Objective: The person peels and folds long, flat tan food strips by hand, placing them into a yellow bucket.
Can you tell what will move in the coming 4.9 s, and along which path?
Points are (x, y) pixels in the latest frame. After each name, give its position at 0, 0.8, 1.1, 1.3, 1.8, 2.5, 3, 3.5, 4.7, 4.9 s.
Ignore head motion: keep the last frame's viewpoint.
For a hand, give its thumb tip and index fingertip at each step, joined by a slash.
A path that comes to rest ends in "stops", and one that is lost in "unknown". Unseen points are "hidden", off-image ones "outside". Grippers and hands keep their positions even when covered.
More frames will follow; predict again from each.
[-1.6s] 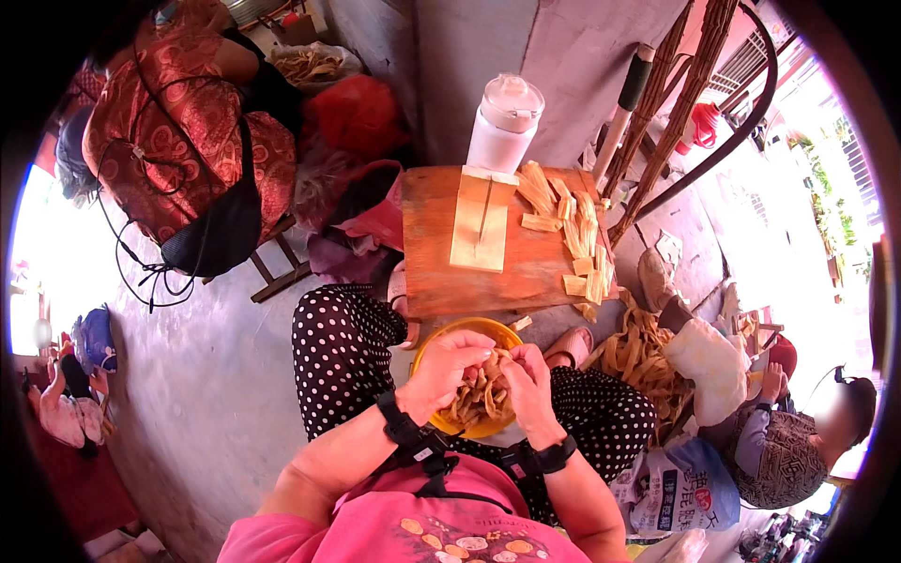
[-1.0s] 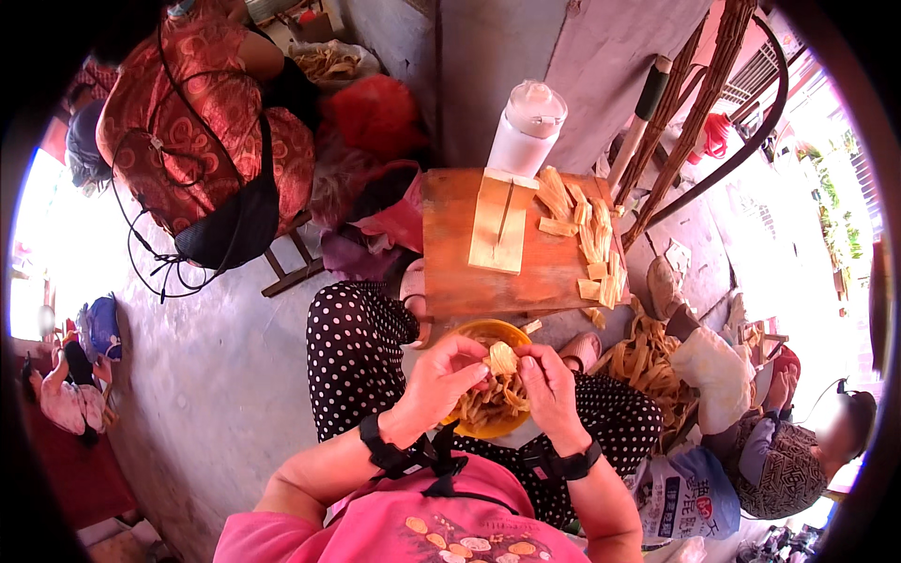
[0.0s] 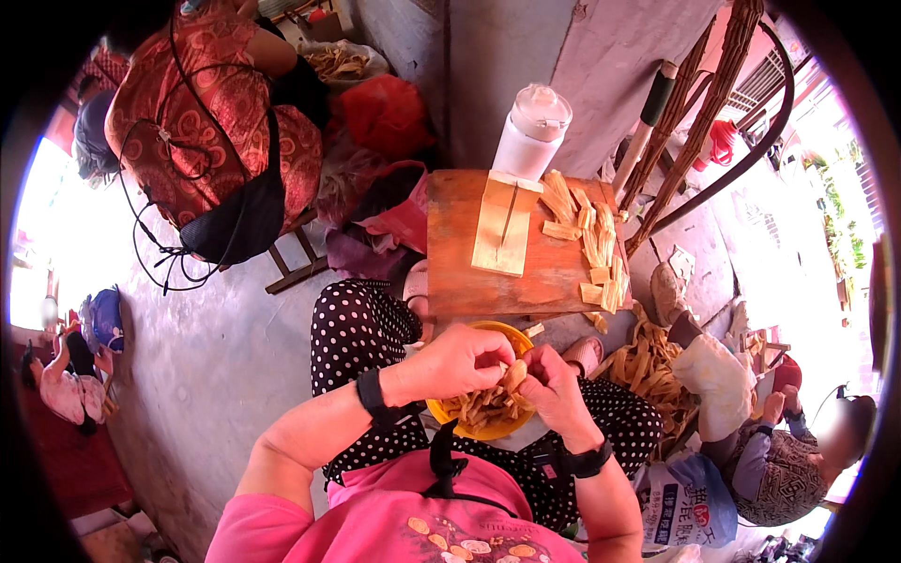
long flat tan food strip: (514, 374) (511, 367) (506, 368) (512, 355) (509, 363) (520, 269) (522, 223) (524, 323) (553, 374) (536, 373)
left hand: (498, 367)/(508, 363) (494, 368)/(514, 343) (501, 361)/(508, 365) (498, 349)/(507, 353) (477, 337)/(470, 363) (493, 257)/(495, 258) (495, 208)/(496, 212) (498, 251)/(507, 254) (522, 374)/(517, 361) (526, 362)/(520, 363)
right hand: (517, 376)/(521, 367) (536, 367)/(533, 389) (522, 378)/(521, 383) (518, 373)/(524, 370) (525, 374)/(526, 387) (532, 277)/(533, 268) (540, 223)/(539, 225) (529, 259)/(527, 277) (541, 384)/(534, 392) (527, 390)/(527, 387)

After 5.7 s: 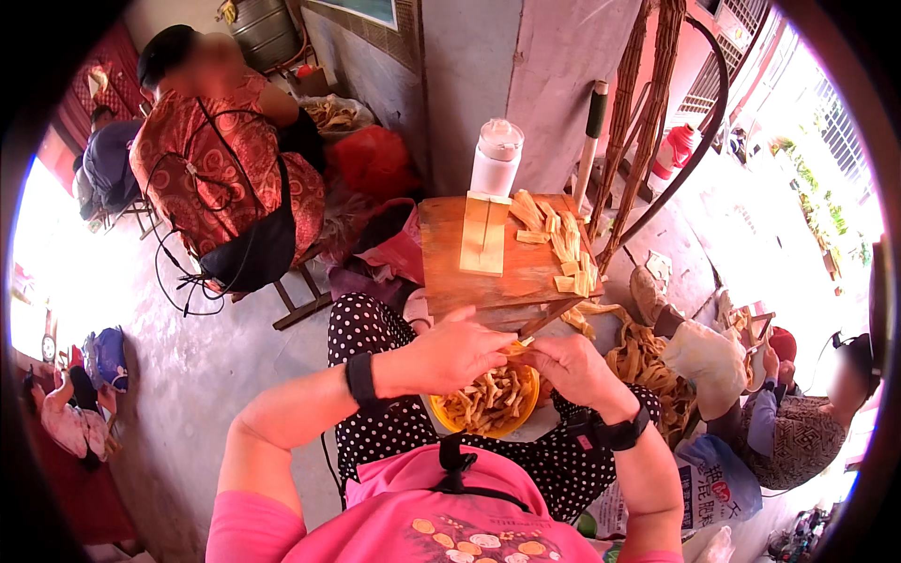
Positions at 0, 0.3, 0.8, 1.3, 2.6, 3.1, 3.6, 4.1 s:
long flat tan food strip: (518, 348) (517, 348) (513, 336) (507, 327) (506, 337) (508, 339) (506, 336) (498, 316)
left hand: (500, 359)/(515, 339) (505, 349)/(517, 364) (504, 349)/(524, 334) (491, 337)/(512, 324) (473, 322)/(465, 316) (494, 347)/(514, 324) (491, 336)/(494, 331) (480, 309)/(479, 307)
right hand: (531, 359)/(532, 360) (532, 351)/(532, 353) (517, 331)/(502, 368) (524, 325)/(513, 320) (532, 343)/(534, 351) (521, 348)/(526, 347) (514, 345)/(520, 354) (511, 318)/(513, 331)

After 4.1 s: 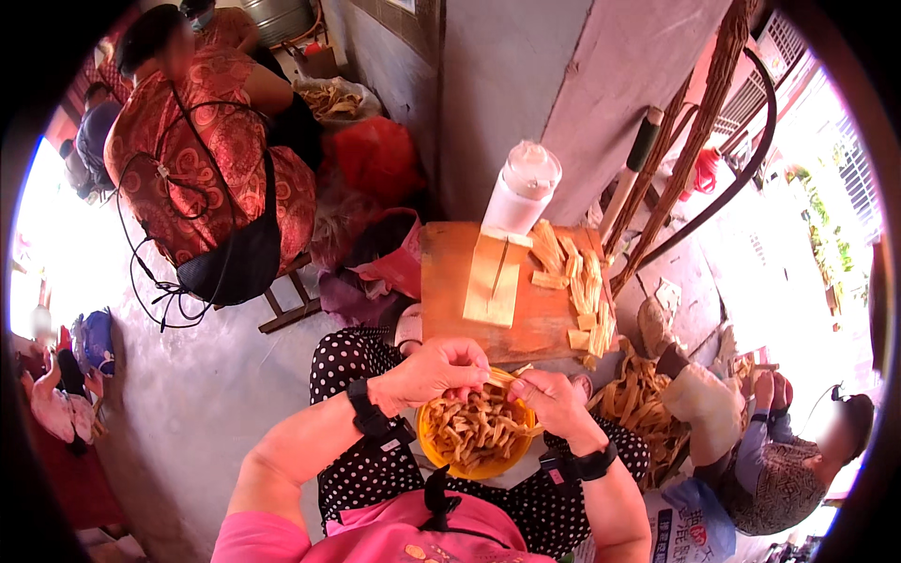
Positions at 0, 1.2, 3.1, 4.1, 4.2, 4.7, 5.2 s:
long flat tan food strip: (503, 379) (519, 323) (533, 430) (531, 416) (528, 402) (518, 401) (531, 419)
left hand: (483, 371)/(482, 368) (500, 314)/(506, 310) (513, 428)/(519, 424) (519, 433)/(538, 427) (517, 425)/(539, 417) (510, 408)/(519, 396) (528, 430)/(537, 417)
right hand: (516, 381)/(516, 393) (513, 336)/(508, 349) (542, 444)/(539, 423) (527, 404)/(511, 415) (532, 391)/(517, 388) (534, 415)/(527, 408) (543, 424)/(538, 423)

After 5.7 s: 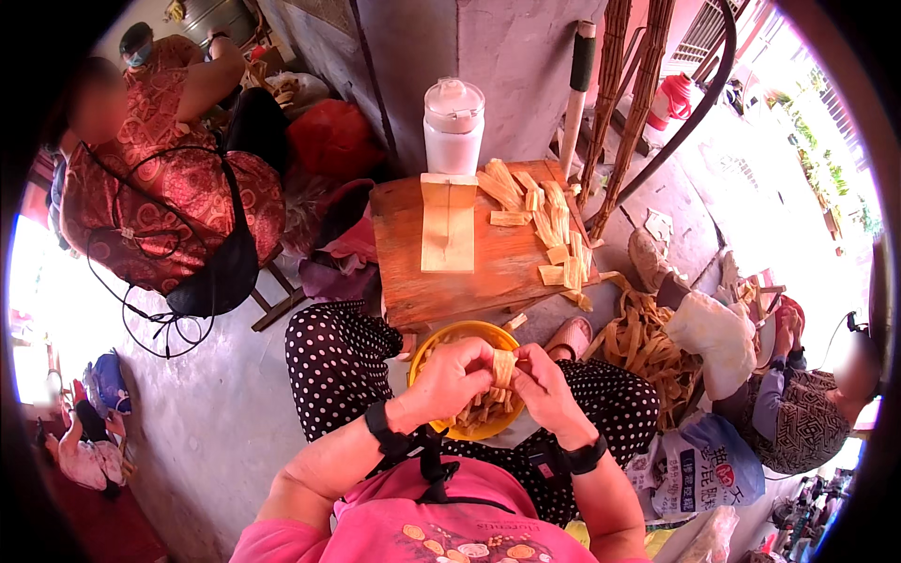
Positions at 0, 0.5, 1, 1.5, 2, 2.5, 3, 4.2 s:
long flat tan food strip: (503, 369) (489, 356) (485, 362) (477, 369) (500, 362) (508, 360) (482, 314) (462, 221)
left hand: (493, 372)/(492, 368) (456, 354)/(463, 333) (468, 363)/(463, 373) (474, 384)/(487, 360) (482, 366)/(487, 358) (438, 343)/(446, 337) (424, 303)/(433, 295) (431, 216)/(436, 216)
right hand: (509, 370)/(510, 360) (512, 368)/(514, 360) (497, 376)/(506, 370) (491, 375)/(495, 385) (513, 347)/(516, 374) (553, 375)/(535, 364) (520, 331)/(517, 329) (487, 224)/(489, 224)

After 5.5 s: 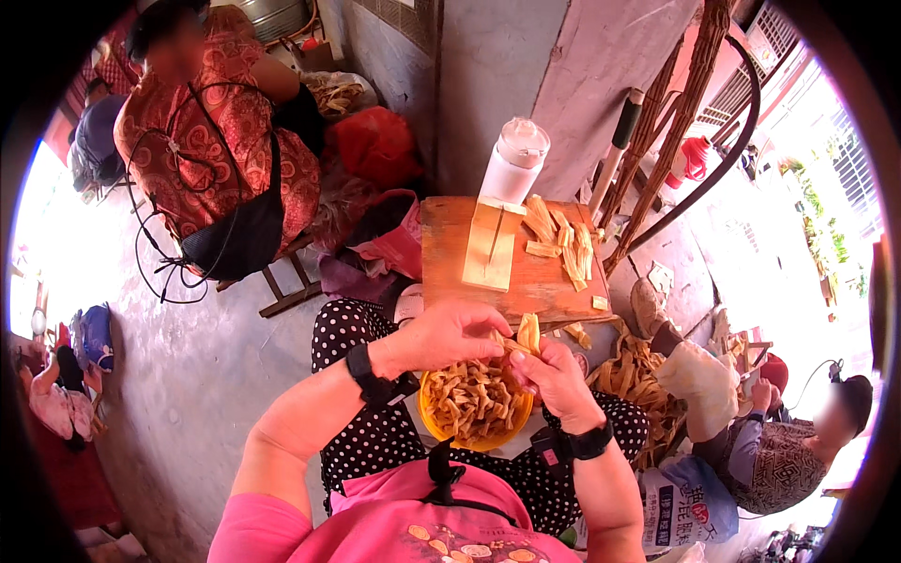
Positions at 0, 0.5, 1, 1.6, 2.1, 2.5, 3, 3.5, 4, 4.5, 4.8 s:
long flat tan food strip: (527, 336) (549, 347) (529, 350) (522, 365) (554, 352) (540, 374) (553, 376) (544, 362) (533, 355) stops
left hand: (499, 355)/(508, 337) (495, 378)/(499, 371) (518, 326)/(541, 329) (496, 321)/(507, 321) (508, 326)/(520, 328) (512, 329)/(523, 331) (544, 380)/(562, 364) (533, 368)/(540, 345) (524, 373)/(522, 351) (520, 377)/(518, 362) (523, 373)/(520, 369)
right hand: (518, 349)/(511, 359) (541, 361)/(533, 365) (534, 387)/(534, 376) (557, 383)/(563, 371) (555, 367)/(548, 361) (553, 373)/(542, 364) (540, 385)/(523, 372) (546, 358)/(522, 358) (545, 361)/(532, 363) (546, 360)/(529, 352) (541, 359)/(526, 358)

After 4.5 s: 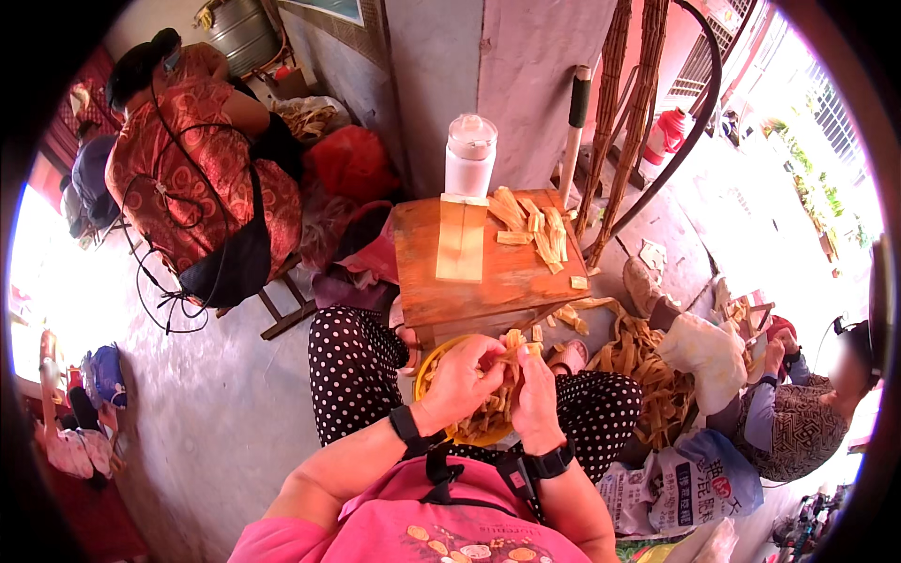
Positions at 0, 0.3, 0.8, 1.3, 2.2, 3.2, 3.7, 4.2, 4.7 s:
long flat tan food strip: (514, 348) (517, 345) (503, 380) (524, 375) (517, 362) (518, 355) (520, 356) (519, 356) (521, 374)
left hand: (501, 364)/(497, 350) (504, 361)/(501, 357) (496, 360)/(499, 363) (509, 373)/(523, 354) (505, 362)/(506, 359) (510, 359)/(501, 351) (504, 355)/(520, 345) (488, 353)/(498, 352) (498, 392)/(519, 359)
right hand: (526, 346)/(509, 340) (523, 345)/(508, 347) (529, 367)/(514, 366) (538, 349)/(523, 350) (540, 353)/(523, 346) (518, 362)/(528, 360) (523, 363)/(533, 357) (546, 359)/(552, 362) (543, 355)/(541, 364)

